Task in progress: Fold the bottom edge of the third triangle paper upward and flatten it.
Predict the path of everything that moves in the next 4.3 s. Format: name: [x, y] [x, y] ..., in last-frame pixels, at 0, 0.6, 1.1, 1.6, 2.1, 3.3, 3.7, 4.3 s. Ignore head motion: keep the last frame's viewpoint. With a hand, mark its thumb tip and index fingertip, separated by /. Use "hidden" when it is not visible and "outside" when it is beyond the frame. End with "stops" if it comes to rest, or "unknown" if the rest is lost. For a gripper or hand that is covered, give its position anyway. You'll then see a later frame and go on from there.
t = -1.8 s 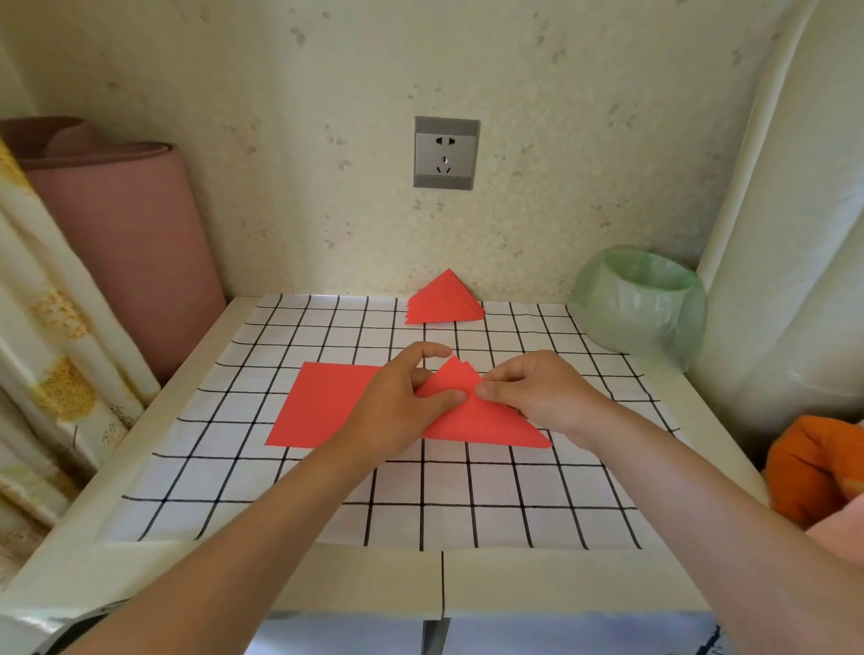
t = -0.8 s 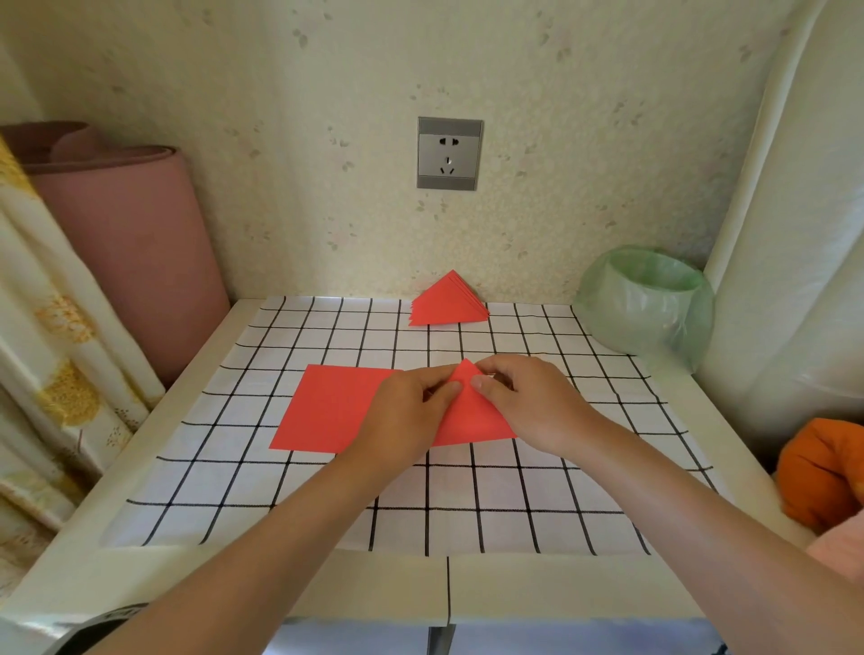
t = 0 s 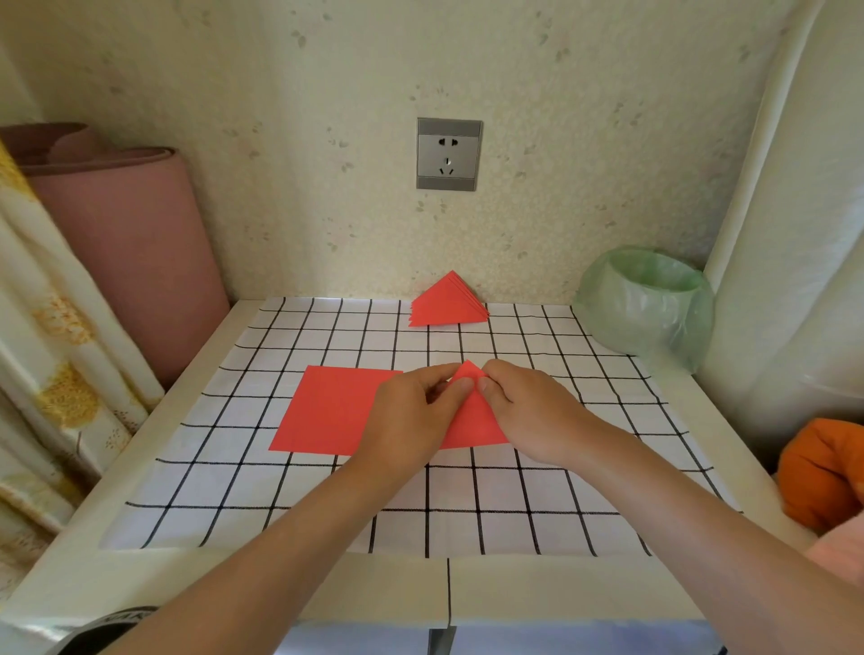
red paper sheet: [470, 419] [468, 422] [476, 443] [468, 455] [466, 459] [465, 456] [474, 458] [466, 467]
left hand: [466, 379]/[473, 363] [465, 387]/[468, 360] [468, 406]/[474, 380] [452, 434]/[447, 411] [460, 430]/[467, 419] [464, 509]/[476, 504] [460, 517]/[490, 493] [381, 499]/[397, 490]
right hand: [480, 378]/[497, 402] [477, 386]/[491, 406] [475, 400]/[478, 416] [479, 421]/[484, 437] [465, 411]/[474, 406] [475, 445]/[470, 434] [500, 501]/[501, 514] [506, 501]/[498, 510]

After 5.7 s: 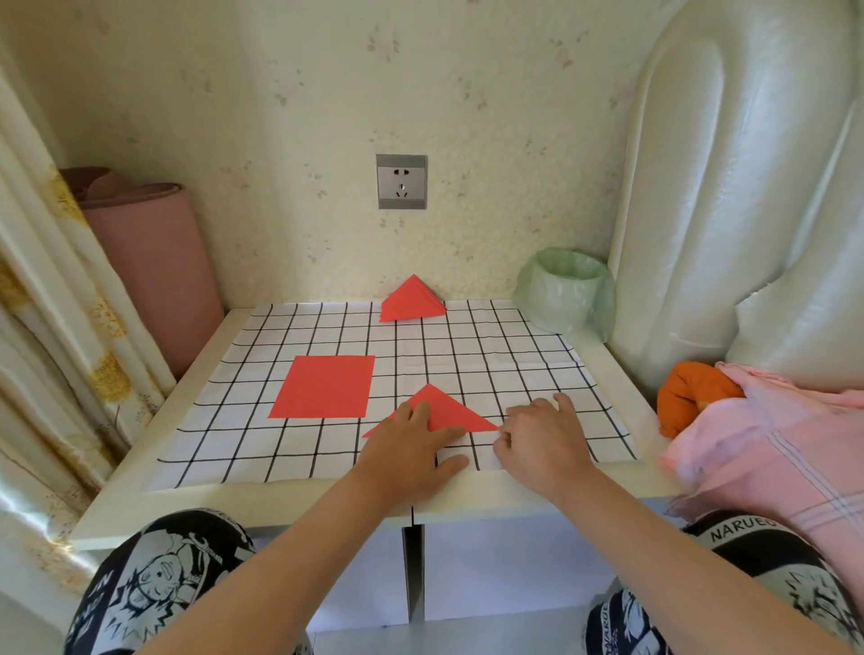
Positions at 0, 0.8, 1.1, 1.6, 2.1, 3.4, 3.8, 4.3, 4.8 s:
red paper sheet: [437, 413] [442, 409] [437, 402] [426, 410] [411, 406] [428, 366] [415, 390] [403, 350] [407, 355]
left hand: [465, 450]/[463, 419] [441, 418]/[444, 409] [437, 408]/[433, 412] [416, 375]/[419, 386] [407, 373]/[408, 384] [343, 363]/[345, 374] [408, 372]/[414, 366] [389, 358]/[391, 353] [407, 377]/[418, 356]
right hand: [505, 430]/[510, 442] [460, 414]/[464, 419] [446, 417]/[447, 411] [439, 383]/[434, 386] [429, 382]/[429, 383] [446, 340]/[441, 349] [416, 367]/[414, 367] [458, 364]/[419, 349] [422, 360]/[424, 363]

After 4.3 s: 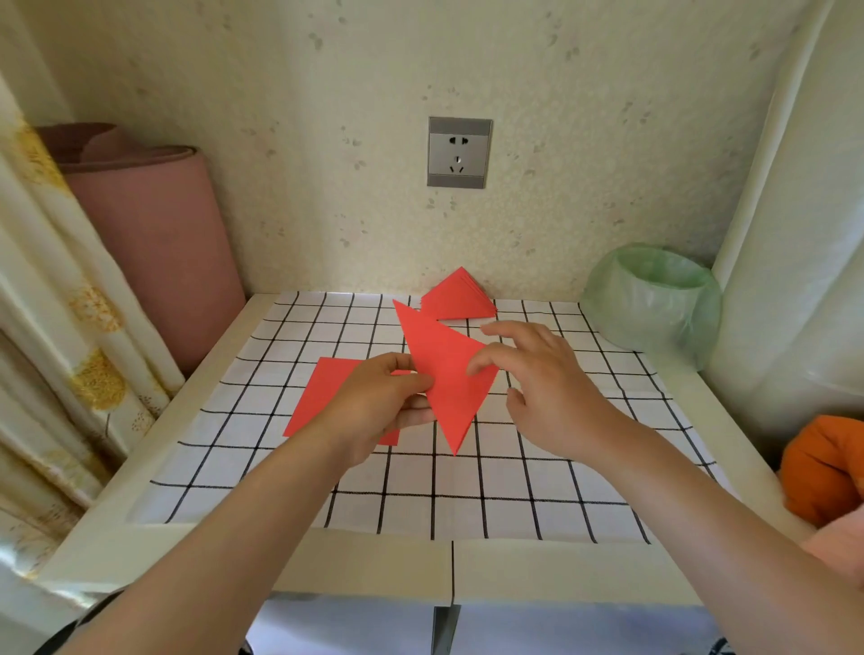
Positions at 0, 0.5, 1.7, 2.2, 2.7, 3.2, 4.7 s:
red paper sheet: [451, 371] [456, 379] [477, 393] [481, 413] [476, 448] [474, 453] [499, 438]
left hand: [432, 381]/[435, 374] [456, 410]/[469, 380] [436, 377]/[441, 358] [433, 404]/[444, 387] [439, 430]/[447, 433] [444, 437]/[472, 444] [525, 476]/[524, 436]
right hand: [519, 394]/[471, 373] [476, 387]/[477, 391] [494, 378]/[487, 378] [494, 400]/[489, 399] [486, 432]/[486, 439] [476, 425]/[478, 423] [547, 446]/[529, 426]

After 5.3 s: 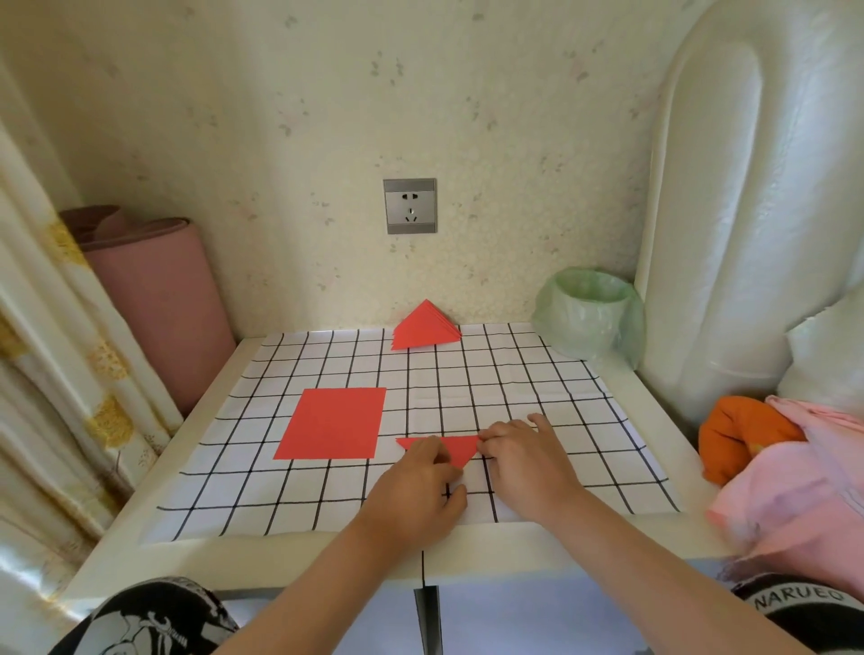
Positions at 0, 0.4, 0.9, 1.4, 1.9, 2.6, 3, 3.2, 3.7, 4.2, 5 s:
red paper sheet: [455, 448] [447, 452] [455, 453] [440, 414] [445, 407] [424, 447] [430, 443] [431, 445] [394, 410] [411, 432] [416, 408]
left hand: [461, 479]/[458, 486] [451, 489]/[454, 495] [464, 472]/[453, 450] [426, 416]/[429, 413] [411, 420]/[416, 426] [421, 416]/[419, 423] [426, 412]/[423, 418] [425, 415]/[422, 420] [380, 386]/[378, 393] [400, 405]/[406, 406] [405, 382]/[415, 393]
right hand: [499, 460]/[478, 456] [496, 452]/[477, 454] [473, 445]/[473, 446] [458, 414]/[454, 414] [451, 394]/[449, 393] [425, 423]/[421, 426] [436, 411]/[429, 418] [440, 416]/[437, 426] [461, 405]/[459, 418] [425, 409]/[429, 421] [438, 391]/[435, 401]

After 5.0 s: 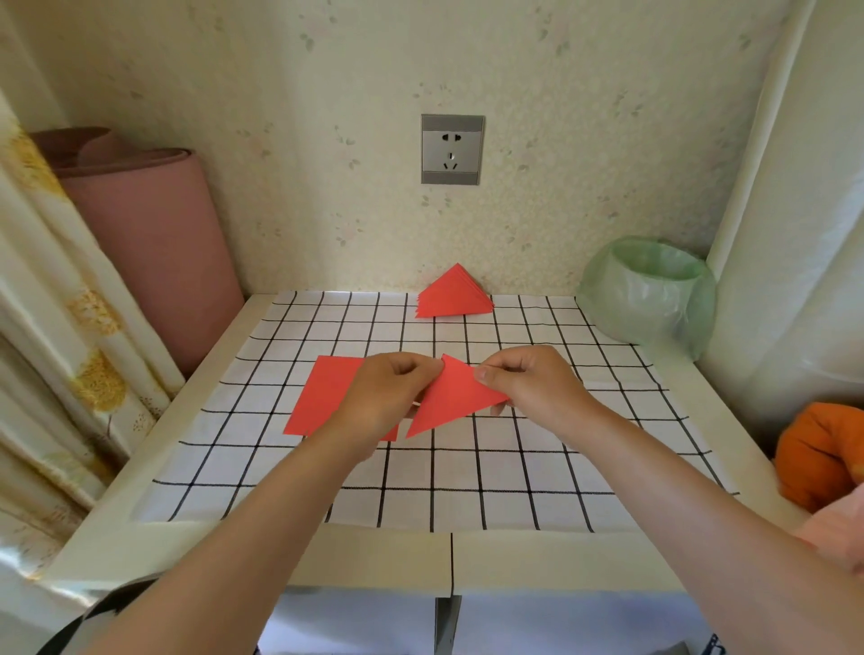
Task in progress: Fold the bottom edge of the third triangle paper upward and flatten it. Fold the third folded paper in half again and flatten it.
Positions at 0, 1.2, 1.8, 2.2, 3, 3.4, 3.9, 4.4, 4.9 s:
red paper sheet: [454, 393] [459, 371] [446, 362] [455, 319] [452, 298] stops
red paper sheet: [332, 392] [332, 392] [332, 392] [332, 392] [332, 392] [332, 392] [332, 392] [285, 410] [268, 399]
left hand: [439, 360]/[450, 373] [430, 365]/[441, 368] [439, 346]/[438, 344] [417, 339]/[422, 341] [420, 307]/[417, 298] [419, 307]/[415, 293] [376, 350]/[387, 327] [351, 436]/[349, 382] [334, 400]/[350, 384]
right hand: [477, 372]/[474, 384] [476, 356]/[471, 355] [479, 361]/[477, 369] [484, 331]/[484, 326] [479, 308]/[483, 304] [478, 309]/[487, 296] [399, 373]/[394, 357] [377, 430]/[371, 382] [387, 384]/[390, 384]

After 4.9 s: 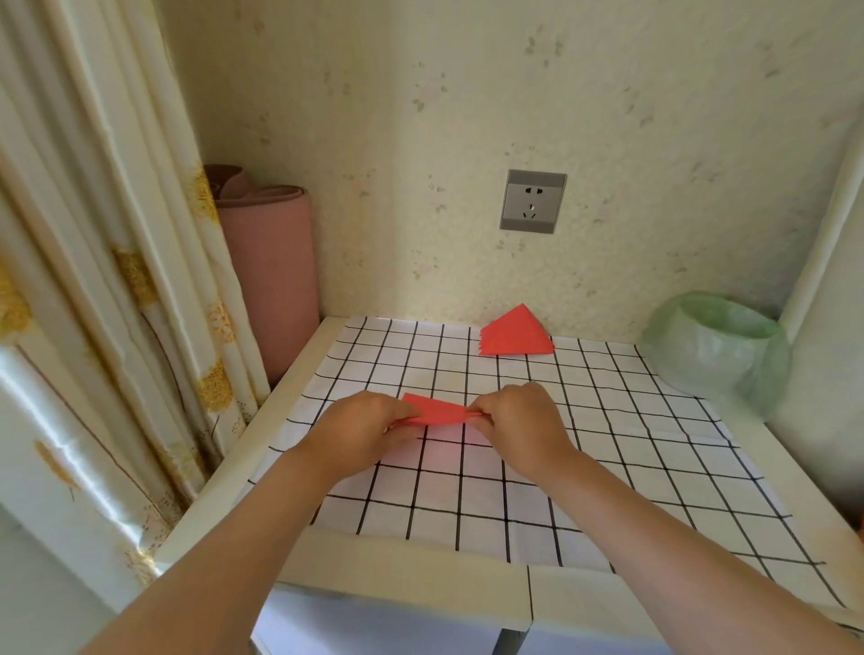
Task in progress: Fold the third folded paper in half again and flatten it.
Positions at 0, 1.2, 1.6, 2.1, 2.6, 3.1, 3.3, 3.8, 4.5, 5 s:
red paper sheet: [436, 412] [604, 438] [607, 449] [602, 433] [607, 408] [607, 408] [605, 409] [606, 413] [603, 427] [611, 423]
left hand: [416, 422]/[429, 408] [550, 469]/[511, 470] [542, 480]/[523, 486] [542, 439]/[535, 440] [537, 401]/[527, 370] [538, 397]/[549, 382] [539, 398]/[546, 376] [539, 399]/[552, 383] [540, 409]/[556, 401] [543, 410]/[555, 427]
right hand: [464, 412]/[465, 413] [541, 444]/[539, 414] [534, 439]/[536, 406] [539, 422]/[542, 393] [552, 405]/[546, 404] [552, 402]/[564, 429] [556, 401]/[573, 426] [554, 401]/[569, 421] [555, 414]/[557, 420] [555, 407]/[562, 430]

